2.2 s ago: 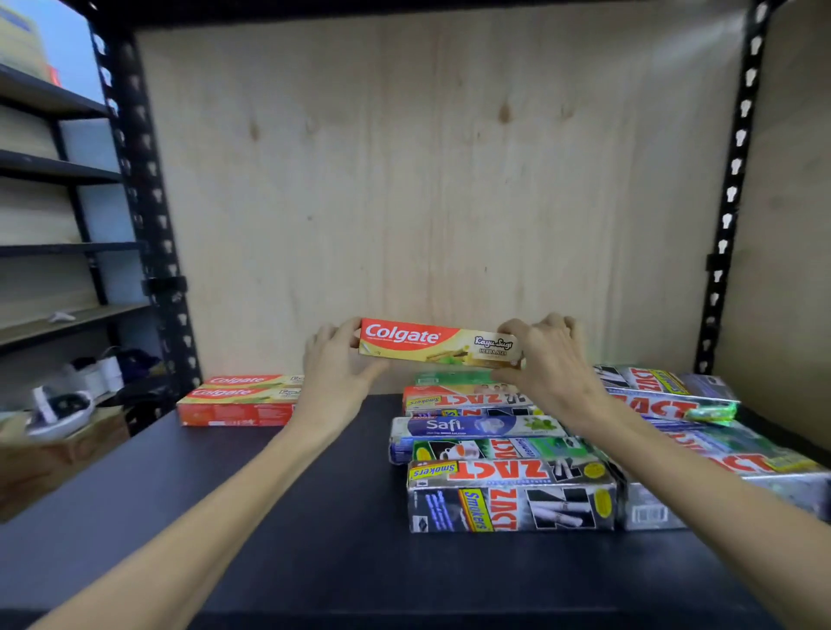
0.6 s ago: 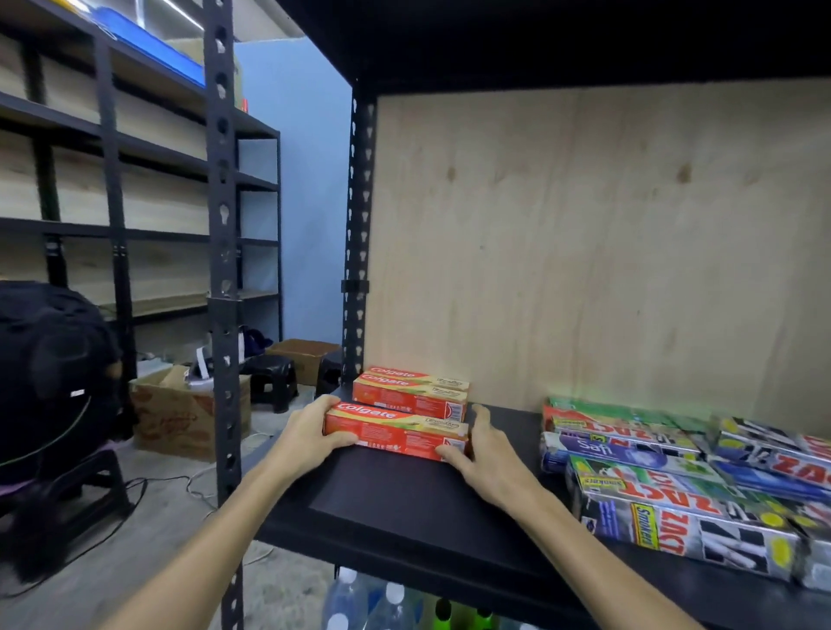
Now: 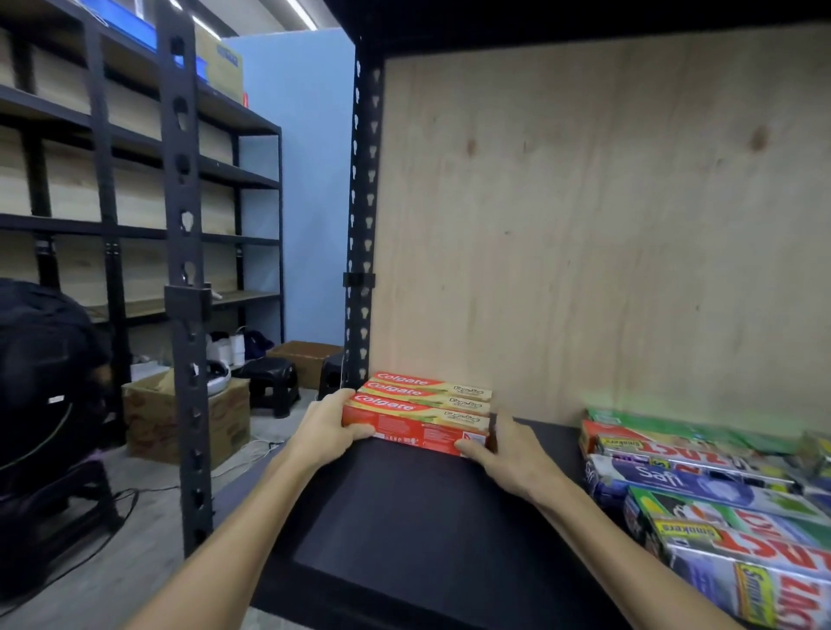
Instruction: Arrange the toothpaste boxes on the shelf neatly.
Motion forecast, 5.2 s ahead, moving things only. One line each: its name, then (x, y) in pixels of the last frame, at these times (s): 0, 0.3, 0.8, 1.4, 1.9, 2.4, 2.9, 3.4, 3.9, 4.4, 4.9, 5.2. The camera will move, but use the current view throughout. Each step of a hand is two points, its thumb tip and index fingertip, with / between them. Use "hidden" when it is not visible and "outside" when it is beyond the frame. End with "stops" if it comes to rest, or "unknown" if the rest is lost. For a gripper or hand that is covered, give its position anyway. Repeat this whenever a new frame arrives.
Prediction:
red and yellow Colgate toothpaste box: (656, 434) (656, 434) (656, 434) (656, 434) (656, 434) (656, 434) (632, 434) (619, 430) (631, 409) (515, 451) (443, 514) (441, 511)
left hand: (373, 426)/(359, 393) (372, 427)/(359, 394) (380, 425)/(351, 383) (513, 429)/(492, 396) (617, 411)/(617, 410) (578, 426)/(584, 425) (574, 436)/(565, 404) (558, 430)/(554, 408) (558, 391)/(554, 371) (431, 436)/(434, 419) (355, 469)/(359, 479) (360, 481)/(354, 462)
right hand: (459, 440)/(478, 406) (456, 438)/(475, 404) (461, 439)/(480, 417) (555, 441)/(574, 397) (786, 443)/(748, 415) (750, 444)/(719, 418) (724, 421)/(728, 423) (708, 425)/(722, 430) (686, 429)/(707, 390) (597, 479)/(608, 437) (533, 537)/(543, 494) (523, 518)/(528, 489)

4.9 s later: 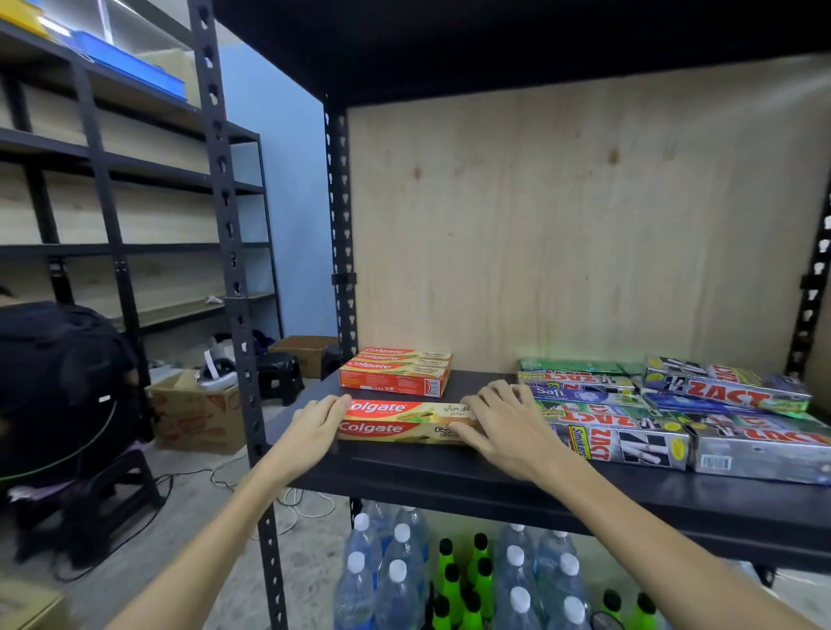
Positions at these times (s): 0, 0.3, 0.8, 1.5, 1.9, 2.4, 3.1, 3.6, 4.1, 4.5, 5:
red and yellow Colgate toothpaste box: (405, 421) (404, 420) (401, 414) (383, 386) stops
green Zact toothpaste box: (569, 366) (569, 366) (569, 366) (569, 366) (569, 366) (569, 366) (569, 366) (569, 366) (569, 366) (562, 367) (539, 363)
left hand: (349, 399)/(354, 409) (353, 406)/(349, 398) (352, 375)/(342, 395) (361, 393)/(350, 376) (362, 392)/(348, 373) (362, 390)/(337, 362) (395, 399)/(373, 364) (459, 359)/(447, 338) (509, 359)/(515, 356) (528, 372)/(525, 360) (499, 355)/(500, 352)
right hand: (451, 421)/(468, 406) (451, 416)/(459, 404) (430, 416)/(445, 397) (403, 393)/(429, 371) (404, 392)/(430, 369) (403, 393)/(430, 369) (418, 415)/(447, 371) (492, 364)/(520, 333) (603, 362)/(585, 352) (583, 376)/(579, 361) (566, 357)/(565, 355)

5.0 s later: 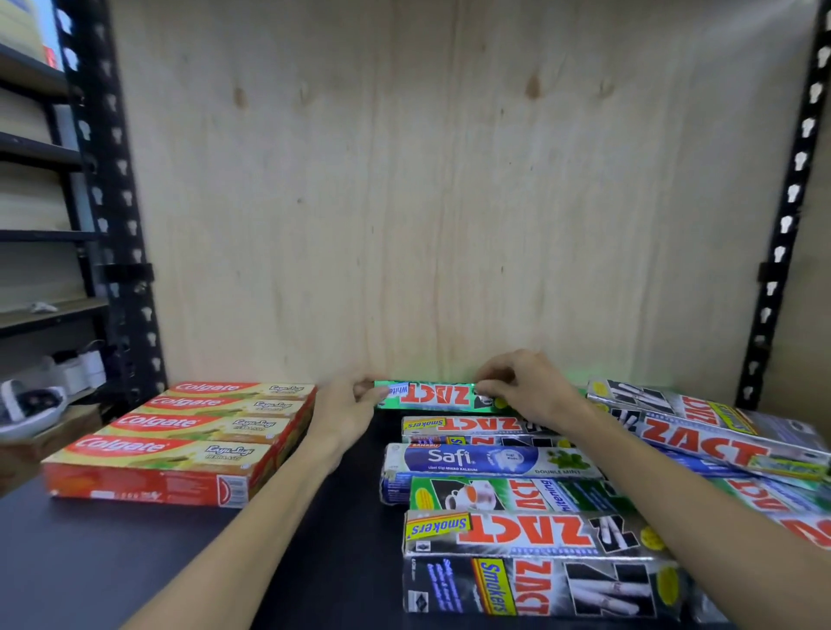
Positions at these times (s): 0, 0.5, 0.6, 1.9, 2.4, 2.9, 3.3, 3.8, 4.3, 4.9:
green Zact toothpaste box: (439, 396) (431, 398) (426, 398) (405, 403) (382, 404) (376, 404) stops
silver Zact Smokers toothpaste box: (543, 566) (543, 566) (543, 566) (543, 566) (543, 566) (543, 566) (543, 566) (543, 566) (447, 582) (107, 587)
left hand: (382, 386)/(385, 380) (377, 375)/(362, 382) (382, 388)/(365, 384) (353, 404)/(336, 387) (340, 410)/(325, 381) (333, 408)/(320, 380) (369, 398)/(359, 375) (454, 541)/(458, 523) (336, 617)/(365, 564) outside
right hand: (477, 385)/(475, 381) (478, 400)/(483, 374) (480, 395)/(482, 371) (452, 407)/(455, 364) (429, 407)/(428, 356) (424, 404)/(433, 356) (450, 390)/(463, 356) (589, 487)/(584, 456) outside/(528, 561) outside/(191, 542)

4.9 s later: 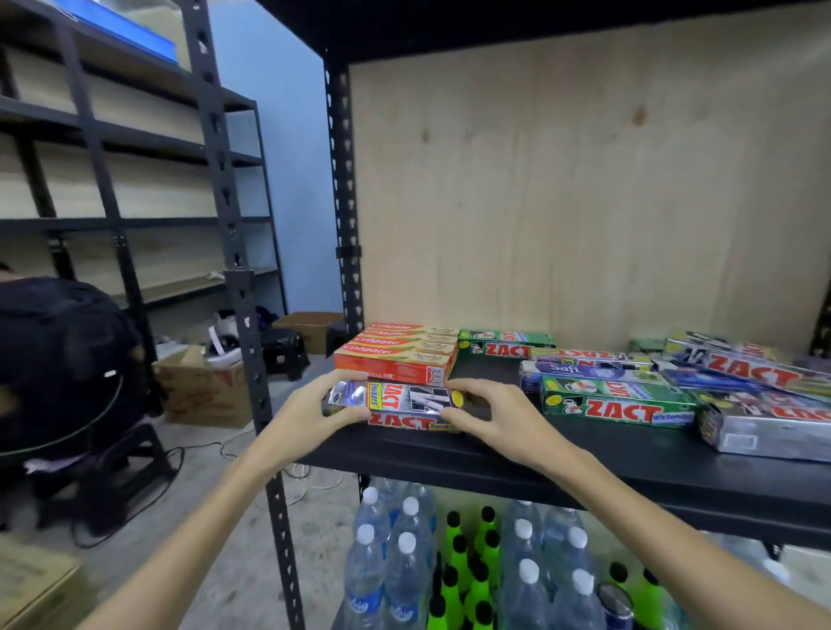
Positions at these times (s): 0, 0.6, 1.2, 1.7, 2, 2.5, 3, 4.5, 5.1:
silver Zact Smokers toothpaste box: (396, 404) (368, 402) stops
green Zact toothpaste box: (618, 401) (618, 401) (609, 400) (574, 408) (561, 407) (534, 332) (513, 334) (506, 352) (498, 352)
left hand: (365, 408)/(366, 382) (459, 392)/(448, 362) (576, 411)/(572, 380) (531, 410)/(522, 400) (519, 409)/(514, 378) (498, 332)/(500, 315) (483, 330)/(481, 316) (481, 350)/(475, 333) (588, 386)/(581, 342)
right hand: (442, 411)/(446, 380) (513, 399)/(519, 364) (636, 417)/(655, 385) (612, 417)/(618, 378) (612, 418)/(619, 384) (577, 339)/(588, 319) (549, 336)/(561, 322) (540, 343)/(546, 328) (591, 375)/(603, 341)

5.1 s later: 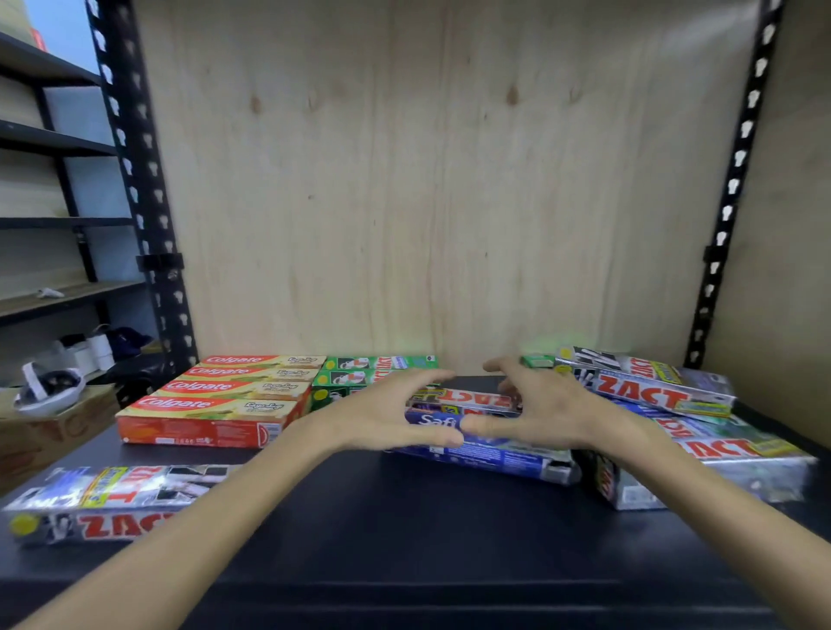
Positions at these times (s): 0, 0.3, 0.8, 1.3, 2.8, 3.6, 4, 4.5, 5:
blue and white Safi toothpaste box: (478, 444) (481, 450) (450, 513) (446, 531) (432, 521) stops
silver Zact Smokers toothpaste box: (470, 401) (474, 408) (442, 456) (440, 465) (430, 462) stops
green Zact toothpaste box: (688, 427) (688, 427) (688, 427) (688, 427) (673, 415) (601, 378) (449, 377) (386, 410) (376, 405)
left hand: (462, 437)/(457, 372) (467, 466)/(451, 370) (433, 531)/(419, 441) (439, 556)/(425, 442) (652, 412)/(598, 382) (562, 381)/(544, 375) (412, 378)/(383, 364) (343, 427)/(322, 398) (325, 415)/(322, 374)
right hand: (464, 423)/(483, 368) (483, 471)/(496, 366) (460, 532)/(456, 433) (502, 507)/(494, 415) (749, 415)/(756, 379) (657, 394)/(680, 360) (492, 385)/(527, 369) (419, 415)/(455, 401) (416, 412)/(429, 367)

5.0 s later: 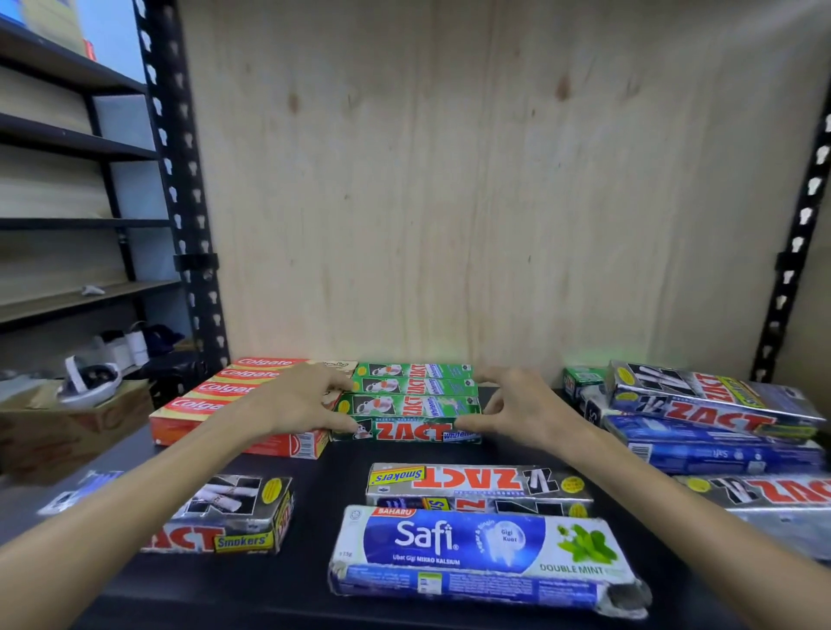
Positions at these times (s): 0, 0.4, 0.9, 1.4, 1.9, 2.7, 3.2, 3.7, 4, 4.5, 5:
silver Zact Smokers toothpaste box: (714, 400) (714, 400) (714, 400) (713, 399) (731, 436) (720, 465) stops
green Zact toothpaste box: (586, 381) (586, 381) (586, 381) (586, 381) (586, 381) (586, 381) (589, 378) (581, 348) (527, 371) (469, 440) (465, 413)
left hand: (358, 425)/(354, 381) (362, 420)/(357, 384) (563, 380)/(542, 342) (646, 396)/(623, 361) (684, 447)/(655, 412) (604, 369)/(588, 366) (600, 375)/(587, 385) (572, 344)/(559, 339) (506, 368)/(488, 357) (416, 480)/(387, 459) (404, 434)/(395, 425)
right hand: (455, 426)/(467, 377) (457, 421)/(466, 381) (619, 378)/(631, 334) (768, 415)/(769, 384) (820, 426)/(794, 418) (764, 383)/(758, 381) (682, 363)/(705, 381) (679, 350)/(687, 338) (646, 373)/(669, 342) (592, 495)/(616, 437) (617, 440)/(602, 435)

